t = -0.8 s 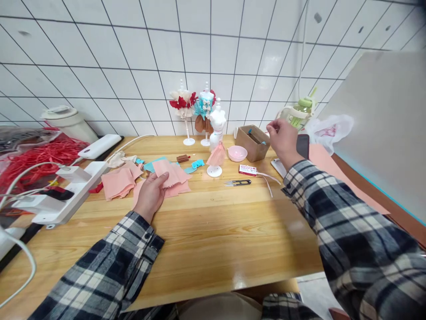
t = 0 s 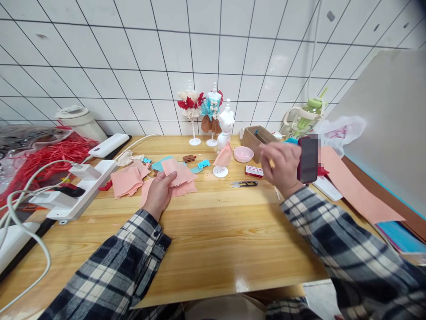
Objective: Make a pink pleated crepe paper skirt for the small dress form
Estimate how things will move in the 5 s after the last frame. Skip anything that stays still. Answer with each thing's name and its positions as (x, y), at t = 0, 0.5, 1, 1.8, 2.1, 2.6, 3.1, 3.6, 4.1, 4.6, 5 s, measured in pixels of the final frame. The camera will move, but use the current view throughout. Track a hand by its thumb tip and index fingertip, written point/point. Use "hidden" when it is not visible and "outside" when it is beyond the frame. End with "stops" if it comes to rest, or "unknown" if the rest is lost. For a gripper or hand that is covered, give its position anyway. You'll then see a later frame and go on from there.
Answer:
pink crepe paper sheet: (177, 172) (178, 172) (178, 173) (179, 172) (179, 173) (181, 173) (215, 193) (217, 202) (216, 197) stops
left hand: (178, 172)/(179, 167) (179, 173)/(180, 168) (180, 173)/(181, 169) (180, 173)/(181, 169) (180, 173)/(181, 168) (183, 176)/(183, 172) (207, 204)/(209, 209) (219, 213)/(218, 192) (267, 196)/(266, 207) (261, 191)/(261, 198) (255, 189)/(254, 189)
right hand: (261, 157)/(256, 147) (214, 225)/(214, 227) (234, 224)/(233, 225) (259, 160)/(256, 163) (269, 130)/(270, 133) (274, 137)/(270, 121) (282, 171)/(277, 171) (278, 190)/(278, 193) (269, 191)/(271, 196) (263, 195)/(260, 198) (264, 192)/(268, 198)

